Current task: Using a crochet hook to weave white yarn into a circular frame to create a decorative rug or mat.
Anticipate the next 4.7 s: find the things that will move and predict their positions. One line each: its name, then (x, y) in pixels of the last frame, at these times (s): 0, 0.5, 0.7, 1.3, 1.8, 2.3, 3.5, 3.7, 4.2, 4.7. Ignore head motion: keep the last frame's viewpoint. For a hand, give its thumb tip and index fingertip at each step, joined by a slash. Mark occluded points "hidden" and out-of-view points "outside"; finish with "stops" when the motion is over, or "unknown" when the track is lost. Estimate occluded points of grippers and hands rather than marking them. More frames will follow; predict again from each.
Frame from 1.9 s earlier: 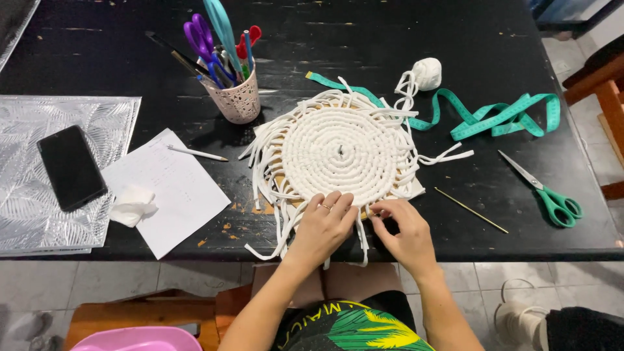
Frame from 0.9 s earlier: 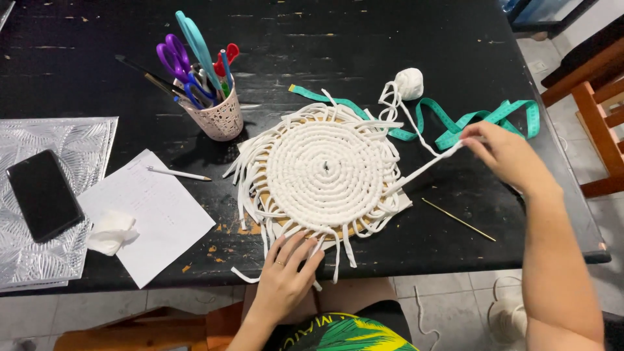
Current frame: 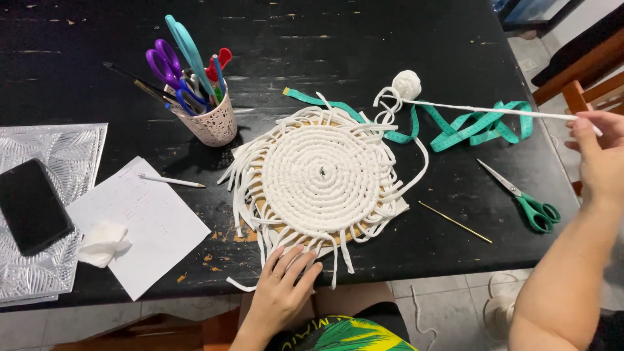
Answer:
teal measuring tape: (449, 133) (449, 133) (449, 133) (468, 131) (457, 138) (454, 137) (454, 137) (455, 137) (461, 132) (467, 130)
short white yarn strand: (541, 115) (565, 100) (561, 91) (379, 81) (372, 102) (362, 84) (328, 98) (330, 102) (327, 108) (324, 112)
left hand: (311, 274)/(318, 266) (331, 209)/(334, 204) (332, 177)/(329, 169) (291, 89)/(288, 78) (295, 100)/(289, 95) (328, 69)/(328, 59) (280, 90)/(287, 91) (280, 98)/(289, 99) (269, 110)/(277, 111) (262, 118)/(269, 119)
right hand: (578, 116)/(580, 111) (620, 81)/(614, 93) (588, 76)/(576, 74) (372, 85)/(369, 71) (373, 103)/(370, 97) (362, 89)/(362, 81) (371, 103)/(375, 96) (374, 104)/(377, 95) (381, 110)/(380, 101) (382, 112)/(380, 103)

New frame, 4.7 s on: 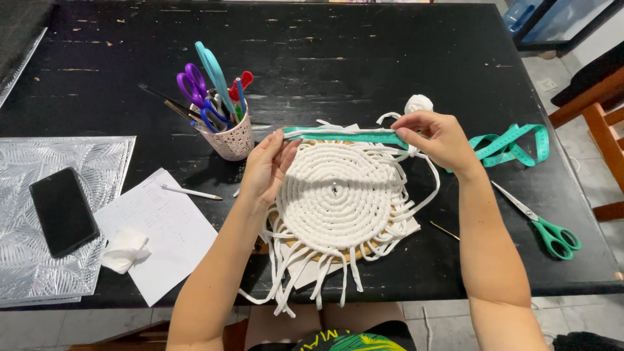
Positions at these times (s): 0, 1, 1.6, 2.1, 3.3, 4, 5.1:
teal measuring tape: (480, 151) (462, 159) stops
green-handled scissors: (538, 221) (538, 221) (538, 221) (540, 223) (400, 180) (390, 166) (536, 226)
short white yarn strand: (338, 131) (333, 127) (385, 125) (370, 149) (356, 158) (347, 158) (320, 316)
left hand: (279, 134)/(285, 135) (314, 105)/(292, 75) (383, 130)/(381, 129) (376, 136)/(374, 145) (387, 137)/(386, 139) (378, 131)/(376, 134) (347, 333)/(337, 318)
right hand: (395, 132)/(392, 123) (383, 118)/(386, 109) (390, 135)/(397, 127) (552, 244)/(546, 228) (393, 199)/(386, 201) (375, 181)/(382, 193) (414, 258)/(409, 250)

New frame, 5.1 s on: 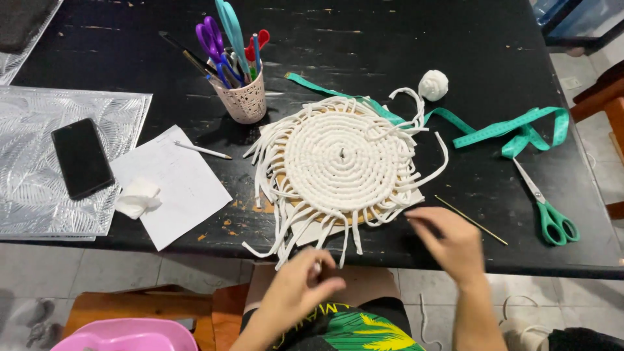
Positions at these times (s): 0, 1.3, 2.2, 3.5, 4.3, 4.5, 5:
short white yarn strand: (318, 267) (336, 212) (343, 211) (345, 209) (354, 254) (364, 266) (488, 228)
left hand: (343, 284)/(333, 271) (330, 221)/(323, 206) (338, 213)/(339, 207) (338, 213)/(340, 207) (361, 266)/(359, 283) (372, 266)/(382, 294) (361, 249)/(365, 240)
right hand: (413, 223)/(409, 214) (343, 221)/(353, 211) (353, 211)/(354, 209) (352, 214)/(355, 215) (359, 274)/(357, 259) (367, 275)/(366, 264) (555, 203)/(556, 209)

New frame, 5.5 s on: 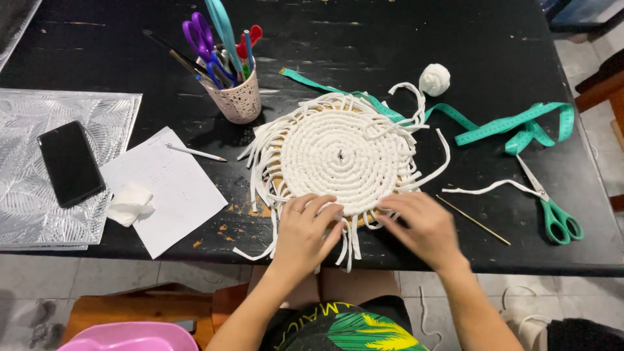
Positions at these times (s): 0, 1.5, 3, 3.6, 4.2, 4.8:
short white yarn strand: (494, 185) (494, 185) (494, 185) (494, 185) (494, 185) (480, 196)
left hand: (342, 222)/(342, 208) (338, 187)/(348, 172) (354, 188)/(352, 176) (350, 201)/(353, 179) (349, 195)/(347, 190) (348, 192)/(348, 185)
right hand: (380, 213)/(377, 205) (354, 183)/(353, 175) (357, 196)/(364, 182) (371, 192)/(370, 186) (493, 175)/(502, 174) (498, 196)/(497, 197)

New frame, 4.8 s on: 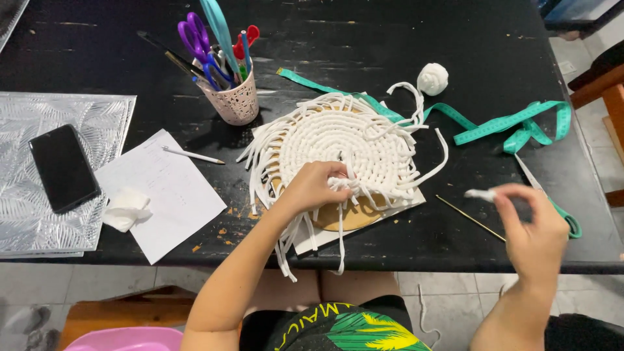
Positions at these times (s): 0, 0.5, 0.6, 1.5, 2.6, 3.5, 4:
gold crochet hook: (472, 218) (472, 218) (472, 218) (474, 223) (416, 153) (380, 158) (371, 142)
short white yarn strand: (485, 195) (372, 232) (369, 228) stops
right hand: (501, 195)/(500, 195) (361, 206)/(362, 197) (357, 196)/(360, 189) (477, 233)/(486, 230) (423, 149)/(401, 144) (370, 167)/(375, 160) (362, 151)/(363, 147)

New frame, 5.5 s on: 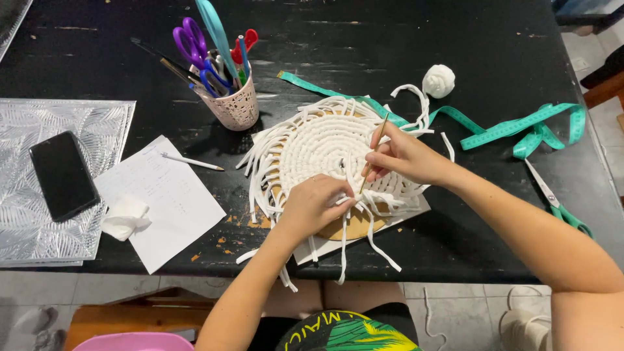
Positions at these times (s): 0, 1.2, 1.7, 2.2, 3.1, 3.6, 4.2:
gold crochet hook: (374, 151) (409, 183) (398, 176) (402, 182) (377, 152) (352, 152) (360, 158)
short white yarn strand: (371, 238) (370, 231) (364, 228) stops
right hand: (366, 160)/(368, 149) (409, 180)/(423, 178) (405, 170)/(413, 170) (381, 186)/(383, 191) (372, 153)/(368, 151) (345, 157)/(351, 157) (353, 154)/(351, 153)

